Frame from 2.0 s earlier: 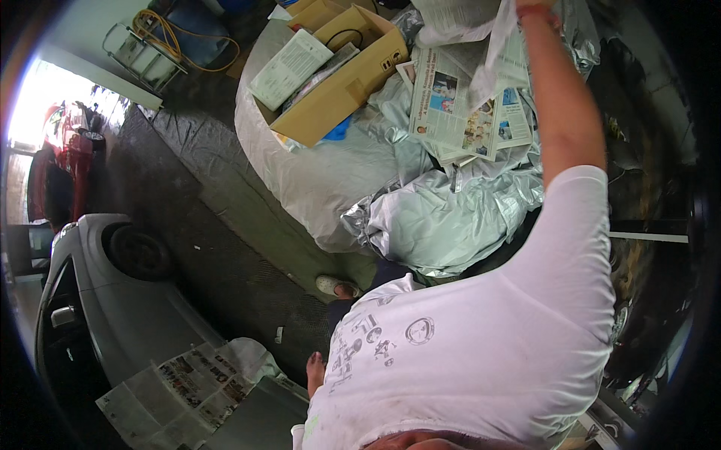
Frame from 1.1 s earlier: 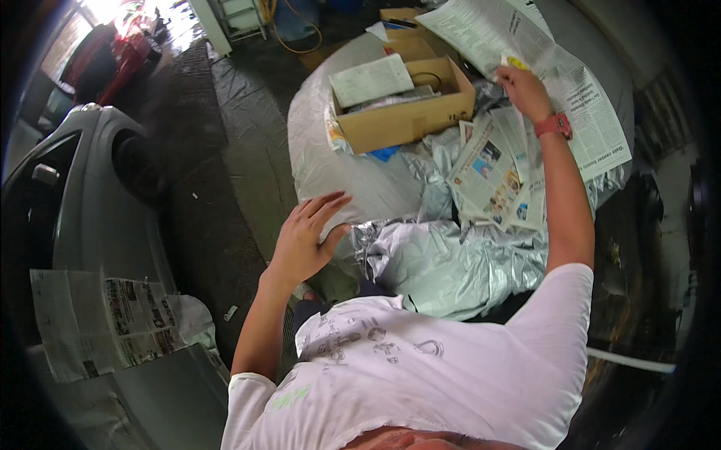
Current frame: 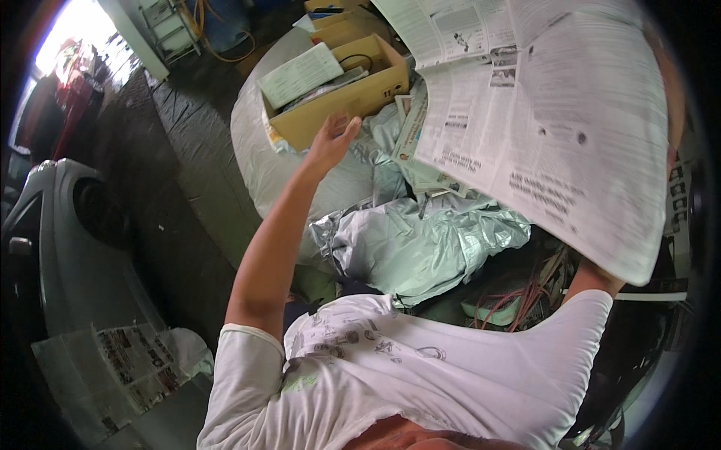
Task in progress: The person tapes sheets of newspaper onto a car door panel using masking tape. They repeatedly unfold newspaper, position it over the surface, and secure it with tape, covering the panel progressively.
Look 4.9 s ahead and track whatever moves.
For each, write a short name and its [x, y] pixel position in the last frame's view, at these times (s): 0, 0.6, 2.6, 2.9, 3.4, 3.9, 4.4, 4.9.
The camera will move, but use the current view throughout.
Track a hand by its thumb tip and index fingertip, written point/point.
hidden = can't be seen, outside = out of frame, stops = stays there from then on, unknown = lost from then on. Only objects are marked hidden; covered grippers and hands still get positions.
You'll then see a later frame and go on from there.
large newspaper sheet: [530, 112] [490, 157] [183, 423] [167, 407] [146, 408] [139, 425] [145, 431] [150, 435]
roll of masking tape: hidden hidden [161, 385] [158, 384] [131, 358] [103, 357] [99, 345] [100, 344]
left hand: [359, 121]/[348, 110] [344, 138]/[350, 137] [177, 442]/[169, 436] [169, 426]/[162, 420] [162, 447]/[156, 443] outside outside outside
right hand: [622, 36]/[623, 39] [620, 119]/[615, 119] [170, 388]/[152, 382] [167, 388]/[150, 385] [135, 366]/[123, 361] [124, 382]/[104, 377] [117, 371]/[99, 365] [115, 370]/[97, 358]

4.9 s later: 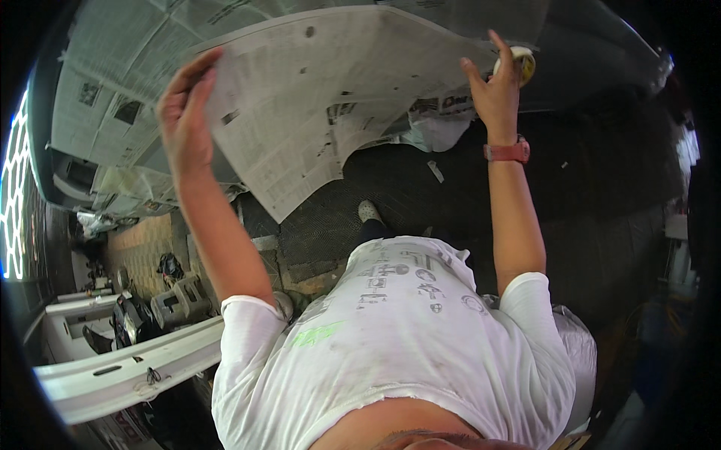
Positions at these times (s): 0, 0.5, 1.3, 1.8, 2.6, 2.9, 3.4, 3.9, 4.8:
large newspaper sheet: [332, 96] [289, 119] [312, 153] [348, 122] [357, 161] [345, 192] [342, 198] [340, 181] [358, 133]
roll of masking tape: [517, 66] [421, 65] [447, 101] [392, 121] [402, 140] [385, 141] [381, 143] [433, 127] [476, 64]
left hand: [207, 74]/[213, 51] [135, 144]/[131, 130] [235, 134]/[231, 129] [331, 125]/[321, 106] [339, 136]/[337, 124] [332, 151]/[335, 135] [345, 170]/[343, 146] [306, 152]/[302, 148] [274, 136]/[264, 131]
right hand: [465, 61]/[492, 34] [398, 57]/[402, 54] [427, 117]/[430, 113] [389, 142]/[392, 95] [404, 138]/[410, 139] [362, 144]/[381, 143] [352, 146]/[375, 146] [422, 150]/[412, 114] [445, 72]/[452, 71]

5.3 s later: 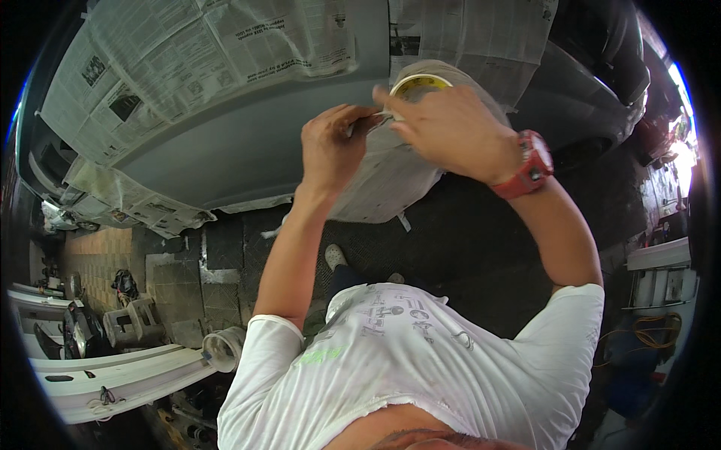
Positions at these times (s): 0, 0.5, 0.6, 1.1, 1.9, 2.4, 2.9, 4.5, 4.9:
large newspaper sheet: [383, 180] [386, 162] [383, 166] [381, 175] [360, 175] [416, 133] [492, 58] [416, 12] [418, 13]
roll of masking tape: [421, 90] [472, 79] [468, 79] [457, 103] [499, 143] [553, 105] outside hidden hidden
left hand: [370, 120]/[373, 110] [362, 140]/[359, 133] [359, 141]/[355, 134] [368, 137]/[337, 117] [429, 152]/[439, 140] [472, 106]/[484, 72] [436, 81]/[433, 70] [470, 56]/[473, 61] [482, 55]/[486, 60]
right hand: [405, 116]/[393, 93] [447, 98]/[452, 87] [445, 101]/[453, 91] [431, 134]/[427, 124] [484, 140]/[509, 127] [537, 96]/[539, 100] outside unknown

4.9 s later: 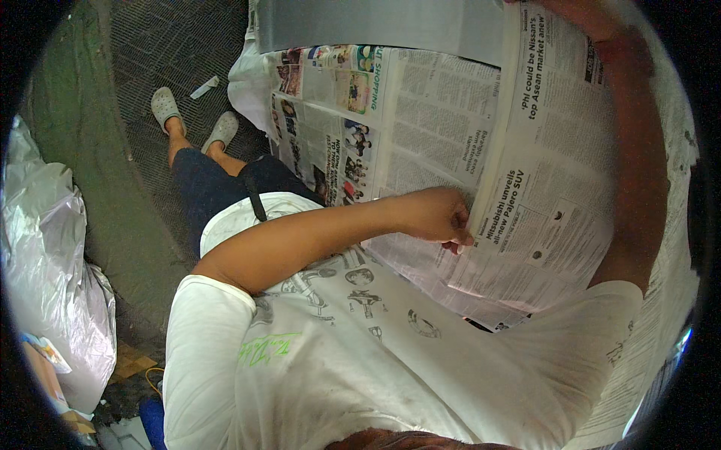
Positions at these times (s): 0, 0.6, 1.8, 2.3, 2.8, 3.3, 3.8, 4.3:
large newspaper sheet: [558, 169] [550, 179] [554, 176] [550, 180] [483, 169] [378, 198] [499, 135] [637, 244]
roll of masking tape: hidden hidden hidden hidden hidden outside [578, 285] [580, 347]
left hand: [471, 244]/[458, 246] [460, 255]/[449, 255] [459, 251]/[447, 251] [456, 249]/[447, 248] [418, 231]/[406, 230] [247, 160]/[239, 158] [661, 151]/[641, 124] unknown

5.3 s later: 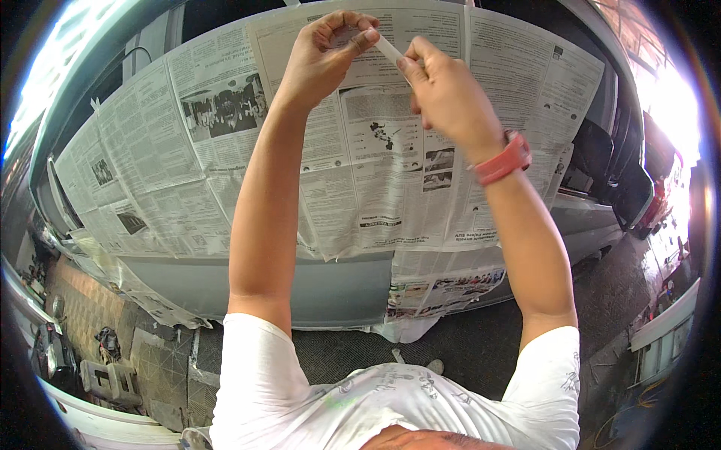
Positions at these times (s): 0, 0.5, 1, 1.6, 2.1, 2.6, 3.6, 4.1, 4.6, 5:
roll of masking tape: [415, 73] [429, 85] [413, 108] [368, 293] [386, 288] [411, 304] [549, 309] [533, 310] [512, 309] [454, 331]
left hand: [376, 34]/[373, 32] [356, 3]/outside unknown
right hand: [392, 71]/[399, 62] [388, 104]/[397, 85] [400, 115]/[408, 57] [373, 305]/[356, 272] [388, 300]/[381, 268] [403, 303]/[398, 293] [548, 309]/[547, 310] [532, 306]/[529, 309] [509, 305]/[507, 309] [454, 328]/[452, 329]

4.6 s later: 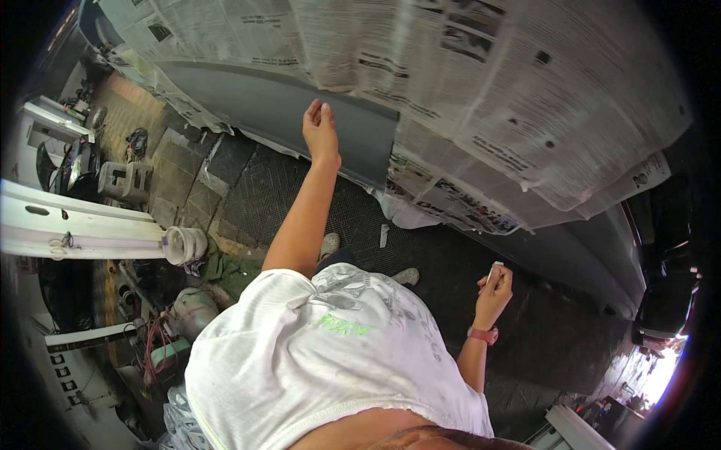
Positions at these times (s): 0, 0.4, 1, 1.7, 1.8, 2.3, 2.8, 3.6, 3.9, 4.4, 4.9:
roll of masking tape: [495, 274] [423, 245] [369, 244] [360, 237] [360, 237] [364, 239] [366, 242] [385, 246] [398, 249] [400, 230] [293, 150]
left hand: [327, 103]/[322, 100] [340, 94]/[341, 92] [349, 99]/[351, 99] [344, 92]/[350, 97] [343, 93]/[348, 97] [354, 95]/[346, 90] [341, 91]/[331, 84] [312, 81]/[316, 82] [302, 82]/[303, 82] [325, 89]/[311, 83] [295, 140]/[300, 138]
right hand: [495, 268]/[491, 268] [423, 242]/[423, 242] [366, 243]/[367, 245] [357, 238]/[358, 240] [356, 237]/[357, 240] [361, 239]/[362, 242] [363, 242]/[364, 243] [383, 244]/[383, 244] [396, 248]/[395, 248] [395, 230]/[395, 226] [283, 154]/[309, 128]

